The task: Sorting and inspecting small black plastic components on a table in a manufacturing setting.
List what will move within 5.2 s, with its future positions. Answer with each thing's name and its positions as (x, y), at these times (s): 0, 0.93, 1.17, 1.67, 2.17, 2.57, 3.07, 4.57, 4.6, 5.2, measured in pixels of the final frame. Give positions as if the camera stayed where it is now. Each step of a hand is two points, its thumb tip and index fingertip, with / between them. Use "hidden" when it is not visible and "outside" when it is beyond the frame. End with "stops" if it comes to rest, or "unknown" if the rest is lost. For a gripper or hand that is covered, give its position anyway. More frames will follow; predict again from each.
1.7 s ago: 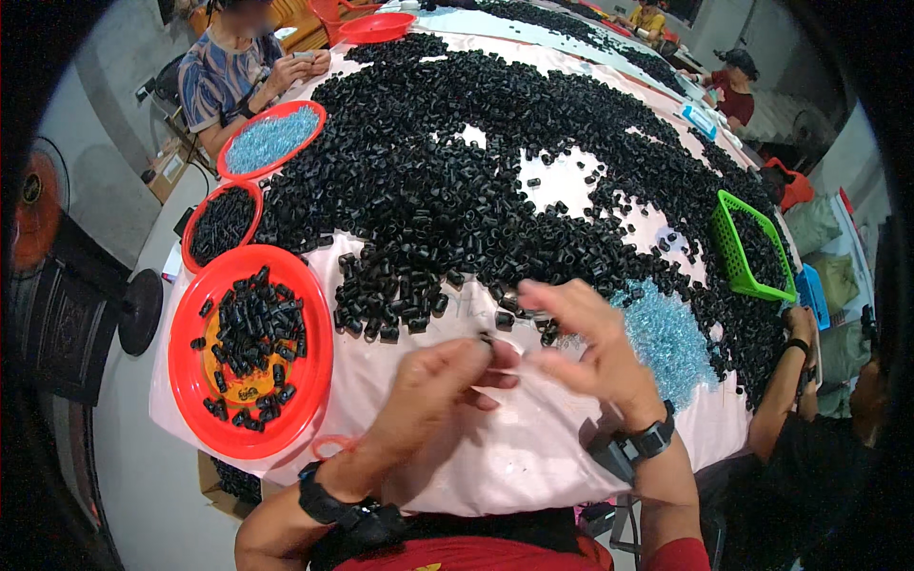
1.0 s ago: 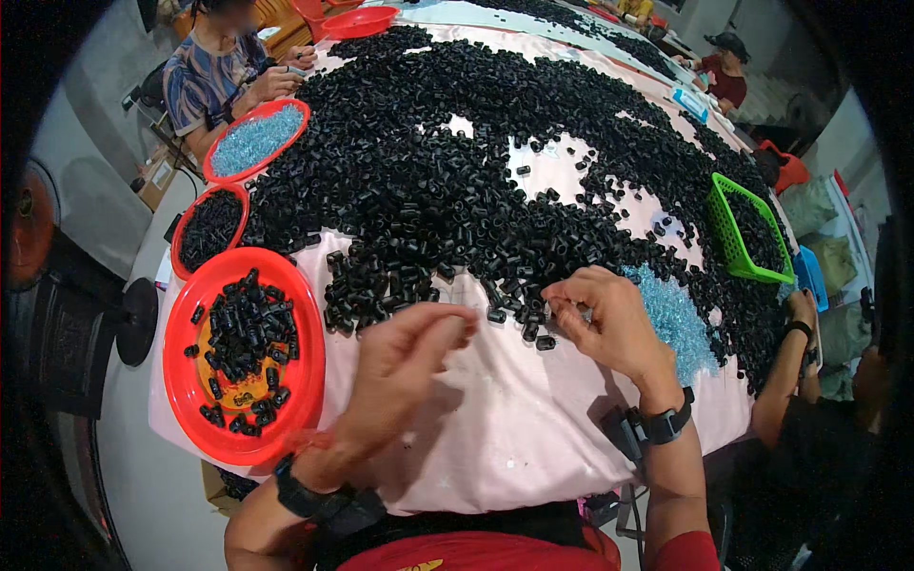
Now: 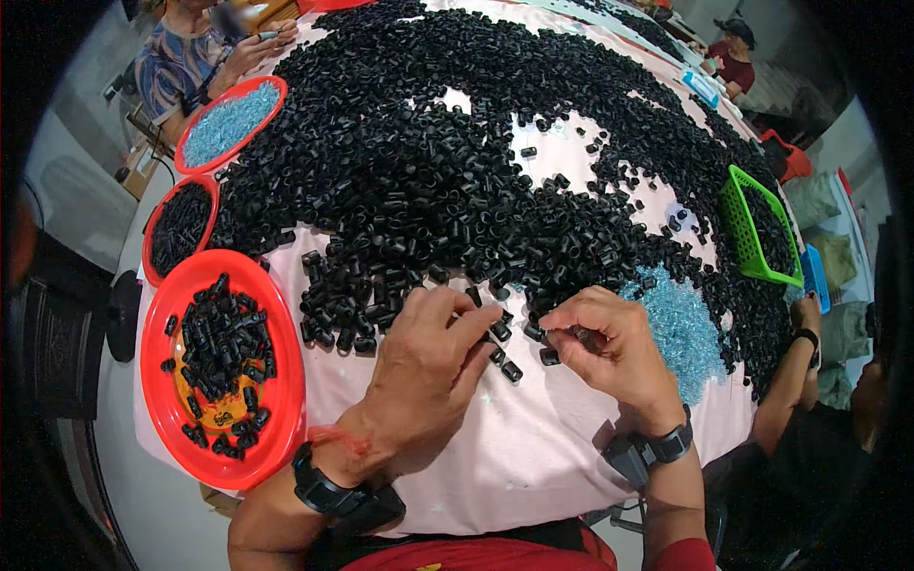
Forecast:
small metal pin tool: (581, 337) (565, 350) (567, 344) (568, 346) (569, 345) (564, 349) (565, 345) (578, 336) (583, 337) (567, 342)
left hand: (479, 347)/(493, 328) (516, 361)/(510, 356) (519, 361)/(517, 348) (522, 364)/(518, 357) (517, 354)/(518, 355) (514, 348)/(504, 368) (509, 339)/(503, 349) (516, 365)/(525, 342) (517, 363)/(525, 341) (516, 356)/(516, 338)
right hand: (562, 339)/(552, 326) (546, 360)/(541, 350) (552, 356)/(547, 347) (537, 356)/(534, 349) (538, 354)/(536, 349) (537, 358)/(538, 345) (542, 354)/(542, 343) (555, 344)/(556, 336) (555, 345)/(556, 336) (549, 351)/(547, 339)

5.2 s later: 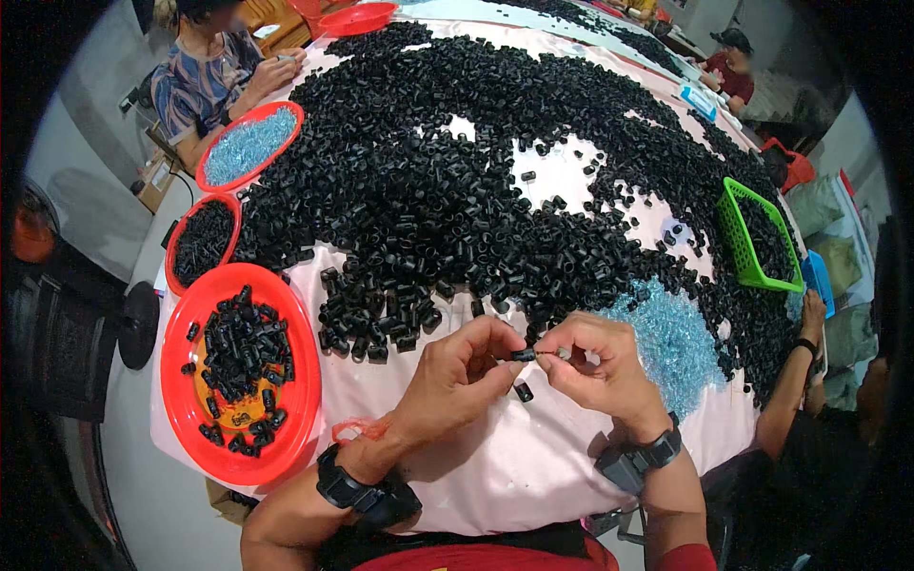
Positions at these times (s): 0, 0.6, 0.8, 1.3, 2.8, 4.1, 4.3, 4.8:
black plastic cap: (524, 354) (525, 357) (520, 355) (497, 340) (503, 344) (499, 348) (501, 350) (502, 342)
left hand: (516, 366)/(516, 350) (520, 363)/(530, 352) (518, 365)/(523, 349) (494, 349)/(501, 333) (500, 354)/(509, 341) (494, 347)/(500, 341) (495, 347)/(502, 342) (498, 339)/(511, 342)
right hand: (547, 362)/(545, 351) (558, 364)/(532, 343) (547, 364)/(529, 339) (518, 341)/(507, 322) (534, 346)/(519, 329) (511, 358)/(501, 333) (500, 369)/(496, 330) (495, 368)/(493, 318)

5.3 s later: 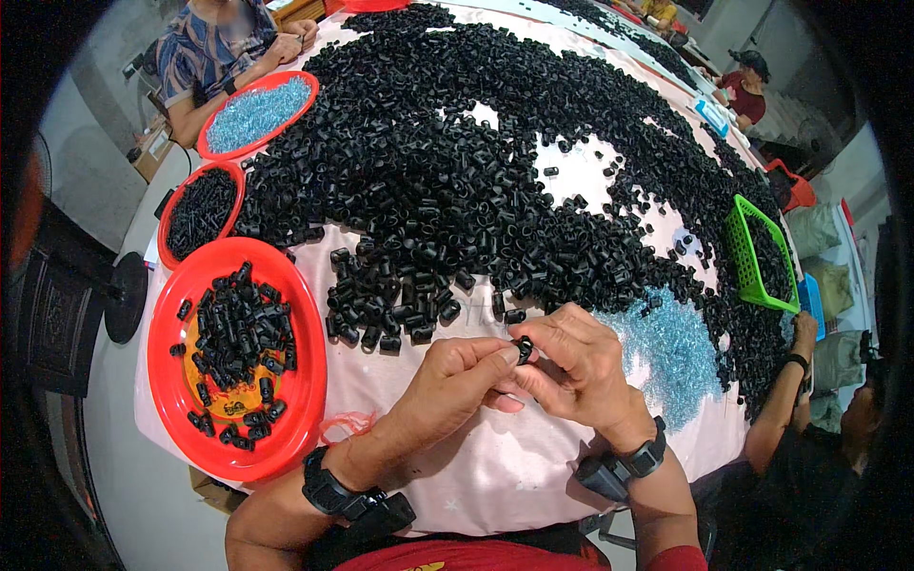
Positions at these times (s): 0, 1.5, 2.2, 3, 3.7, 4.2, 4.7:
black plastic cap: hidden (497, 396) (491, 352) (509, 351) (489, 328) (471, 317) (468, 312)
left hand: (514, 348)/(536, 361) (486, 387)/(494, 361) (488, 355)/(496, 346) (501, 358)/(508, 345) (477, 331)/(489, 324) (462, 320)/(472, 316) (458, 318)/(466, 313)
right hand: (515, 367)/(519, 330) (531, 344)/(520, 328) (539, 341)/(540, 330) (538, 358)/(515, 331) (539, 332)/(525, 293) (539, 320)/(522, 282) (528, 318)/(514, 297)

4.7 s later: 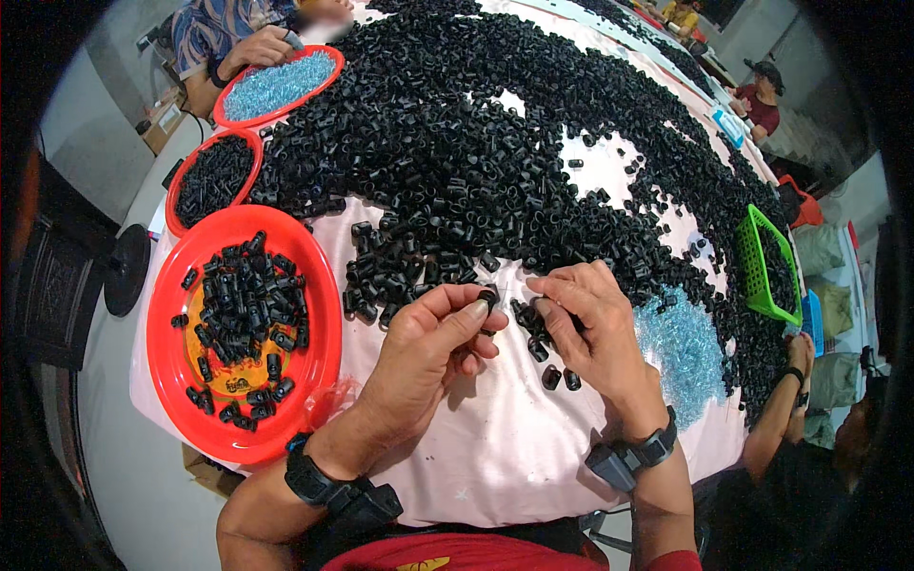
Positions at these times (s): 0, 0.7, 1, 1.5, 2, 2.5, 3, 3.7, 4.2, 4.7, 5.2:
black plastic cap: (488, 298) (517, 329) (518, 335) (519, 345) (520, 339) (522, 333) (534, 339) (535, 346) (532, 357) (263, 291) hidden
left hand: (478, 303)/(485, 300) (513, 336)/(517, 323) (518, 345)/(520, 331) (517, 356)/(518, 347) (520, 345)/(520, 340) (522, 335)/(530, 330) (525, 340)/(544, 341) (507, 321)/(534, 343) (521, 352)/(545, 363) (245, 287)/(302, 279) (479, 332)/(492, 313)
right hand: (546, 309)/(534, 287) (537, 338)/(529, 314) (543, 344)/(534, 323) (541, 356)/(537, 342) (537, 349)/(531, 326) (522, 362)/(525, 311) (521, 362)/(525, 312) (517, 363)/(529, 319) (519, 372)/(523, 328) (565, 315)/(573, 326) (576, 315)/(573, 305)

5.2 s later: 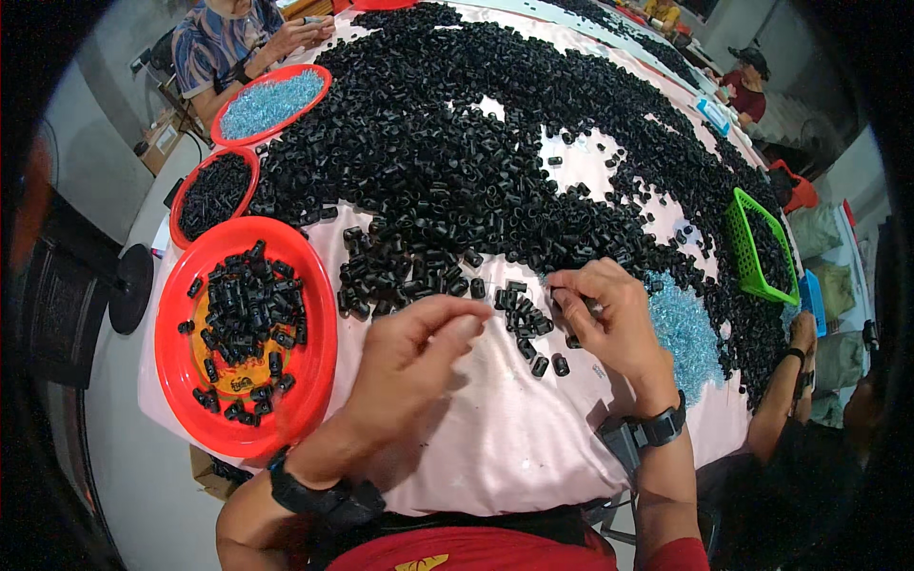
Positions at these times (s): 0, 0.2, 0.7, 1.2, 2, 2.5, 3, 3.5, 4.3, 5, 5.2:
small metal pin tool: hidden hidden hidden (551, 328) (540, 337) (543, 334) (547, 334) (613, 303) (550, 340) (551, 343) (566, 336)
left hand: (463, 319)/(477, 302) (501, 353)/(515, 317) (487, 349)/(501, 324) (515, 344)/(519, 320) (501, 340)/(503, 329) (506, 341)/(502, 335) (502, 333)/(489, 346) (501, 329)/(506, 325) (502, 343)/(510, 338) (502, 338)/(506, 357) (513, 349)/(515, 345)
right hand: (561, 302)/(558, 293) (563, 305)/(553, 290) (553, 318)/(544, 299) (528, 342)/(527, 325) (518, 349)/(518, 339) (524, 345)/(522, 340) (527, 346)/(527, 334) (583, 305)/(600, 313) (527, 351)/(530, 343) (534, 352)/(536, 335) (540, 346)/(540, 335)

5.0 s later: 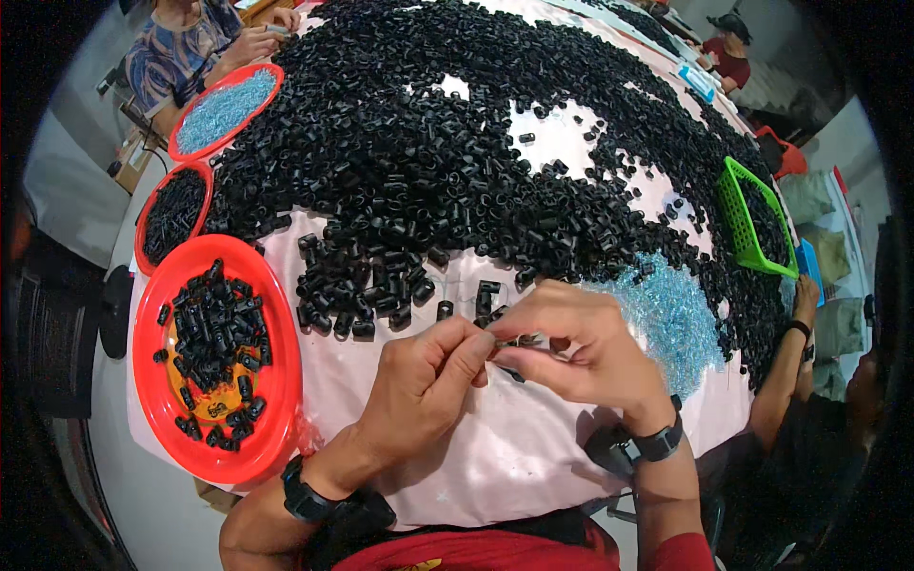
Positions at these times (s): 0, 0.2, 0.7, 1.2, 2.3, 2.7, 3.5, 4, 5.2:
small metal pin tool: (531, 340) (548, 330) (568, 302) (567, 297) (580, 297) (569, 295) (561, 308) (541, 338) (547, 329)
left hand: (478, 336)/(486, 355) (490, 348)/(493, 342) (453, 342)/(458, 330) (474, 339)/(490, 306) (476, 382)/(478, 367) (470, 293)/(484, 246) (427, 377)/(451, 317) (422, 351)/(434, 318) (450, 347)/(452, 322)
right hand: (513, 351)/(514, 331) (520, 343)/(520, 330) (530, 309)/(533, 308) (537, 294)/(540, 298) (550, 293)/(550, 295) (543, 297)/(546, 292) (536, 313)/(538, 309) (517, 342)/(518, 337) (520, 337)/(521, 328)

